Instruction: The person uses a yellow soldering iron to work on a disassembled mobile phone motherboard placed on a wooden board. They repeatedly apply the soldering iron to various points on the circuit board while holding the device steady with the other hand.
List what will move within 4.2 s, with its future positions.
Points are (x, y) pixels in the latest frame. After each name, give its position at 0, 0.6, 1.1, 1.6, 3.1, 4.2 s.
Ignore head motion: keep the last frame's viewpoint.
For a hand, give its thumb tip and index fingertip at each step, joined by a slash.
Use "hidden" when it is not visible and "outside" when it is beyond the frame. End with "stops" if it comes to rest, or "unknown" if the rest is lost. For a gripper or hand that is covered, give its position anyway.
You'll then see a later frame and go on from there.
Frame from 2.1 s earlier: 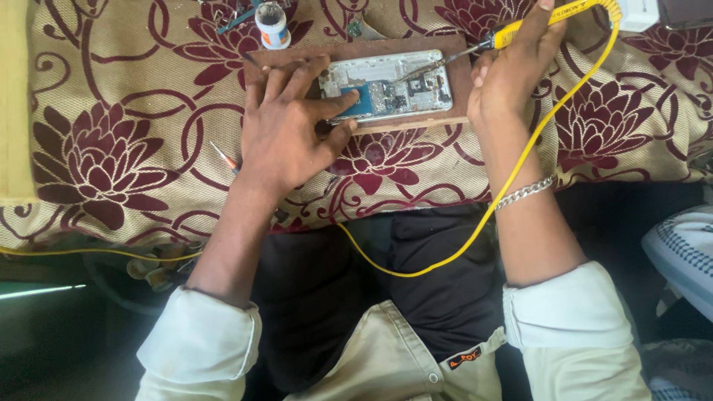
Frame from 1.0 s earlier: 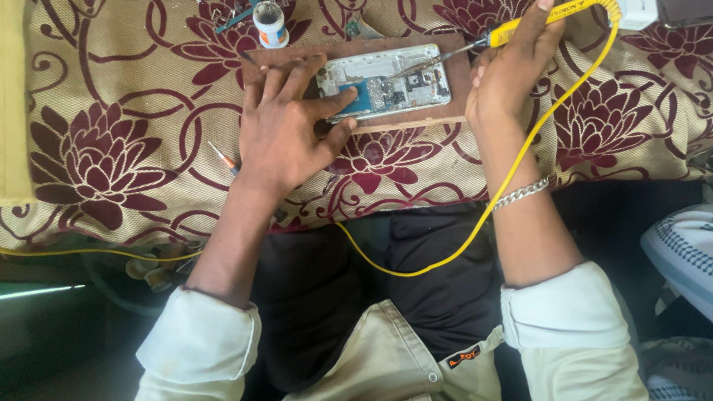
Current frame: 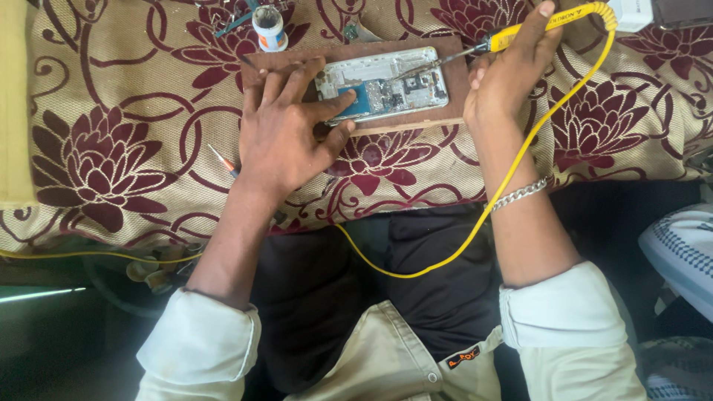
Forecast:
left hand: (348, 128)/(348, 98) (348, 128)/(348, 98) (347, 132)/(351, 100) (349, 118)/(331, 51) (346, 118)/(338, 88) (361, 122)/(342, 86)
right hand: (558, 8)/(534, 9) (558, 14)/(550, 5) (556, 5)/(529, 16) (551, 7)/(527, 15) (556, 15)/(529, 24) (565, 20)/(559, 31)

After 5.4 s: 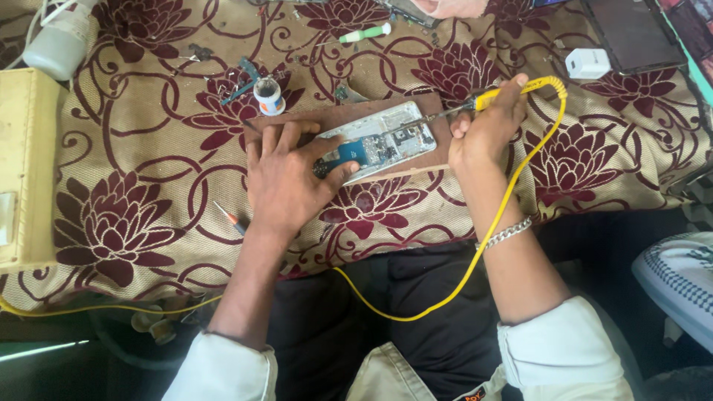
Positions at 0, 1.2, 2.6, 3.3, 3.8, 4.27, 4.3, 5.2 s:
yellow soldering iron: (488, 100) (479, 98) (478, 95) (475, 97) stops
right hand: (529, 77)/(505, 78) (521, 76)/(523, 82) (523, 74)/(516, 72) (515, 70)/(495, 77) (513, 72)/(499, 74) (511, 73)/(499, 75) stops

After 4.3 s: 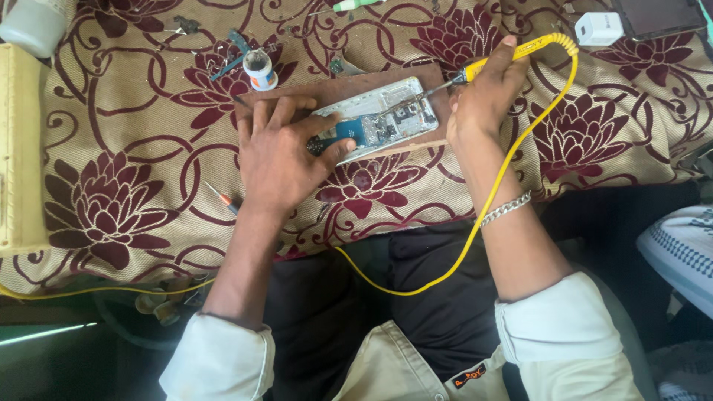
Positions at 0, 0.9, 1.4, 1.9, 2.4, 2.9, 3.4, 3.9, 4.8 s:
orange and black screwdriver: (226, 200) (226, 200) (226, 200) hidden hidden hidden hidden hidden (160, 284)
left hand: (352, 151)/(331, 122) (352, 151)/(332, 121) (351, 151)/(332, 124) (353, 150)/(332, 122) (350, 149)/(331, 121) (343, 137)/(333, 121) (227, 245)/(232, 247) (222, 280)/(208, 279) (168, 284)/(158, 296)
right hand: (517, 40)/(503, 45) (513, 40)/(500, 44) (512, 40)/(496, 46) (518, 41)/(507, 42) (521, 39)/(506, 42) (523, 41)/(522, 42) (516, 45)/(498, 48) (510, 46)/(494, 48) (504, 41)/(496, 38)

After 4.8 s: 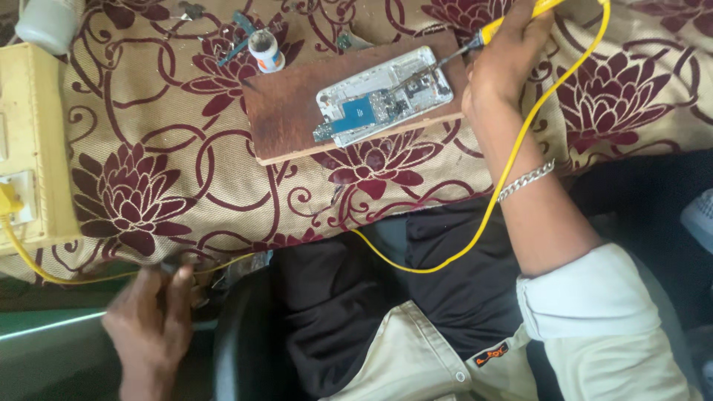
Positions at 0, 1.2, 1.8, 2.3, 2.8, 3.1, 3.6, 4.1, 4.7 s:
orange and black screwdriver: (178, 264) (208, 50) stops
left hand: (186, 265)/(178, 275) (360, 117)/(350, 82) (356, 118)/(347, 81) (354, 117)/(346, 82) (359, 120)/(343, 79) (360, 120)/(345, 82) (357, 124)/(346, 82) (366, 120)/(350, 85) (366, 130)/(353, 85)

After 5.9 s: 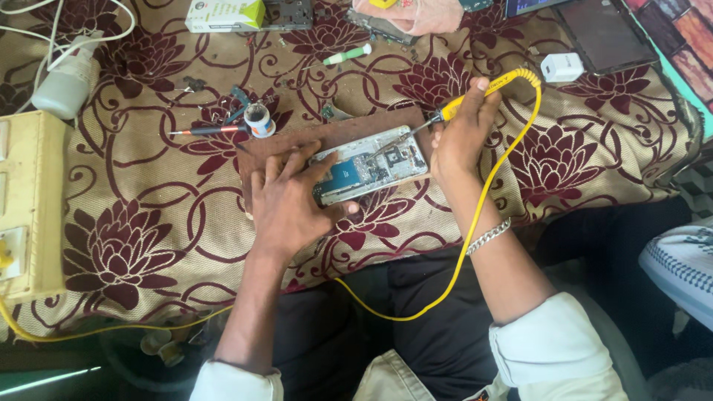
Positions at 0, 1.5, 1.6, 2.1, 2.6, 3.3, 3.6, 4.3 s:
left hand: (356, 213)/(333, 156) (344, 187)/(330, 153) stops
right hand: (488, 82)/(469, 82) (492, 82)/(474, 81) (492, 81)/(484, 79) (493, 81)/(475, 80) (500, 86)/(503, 90) (499, 87)/(502, 94) (496, 84)/(488, 86) (482, 81)/(482, 80)

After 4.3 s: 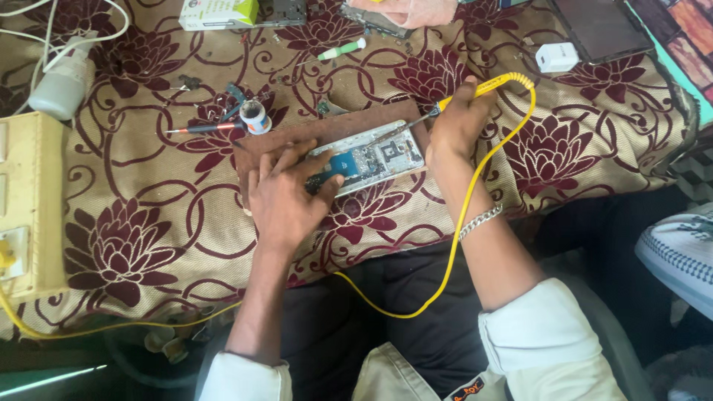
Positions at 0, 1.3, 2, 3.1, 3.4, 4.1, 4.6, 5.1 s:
right hand: (474, 74)/(473, 73) (479, 73)/(471, 83) (485, 75)/(474, 81) (483, 72)/(468, 83) (485, 71)/(479, 75) (483, 73)/(492, 75) (490, 77)/(482, 75) (489, 79)/(482, 77)

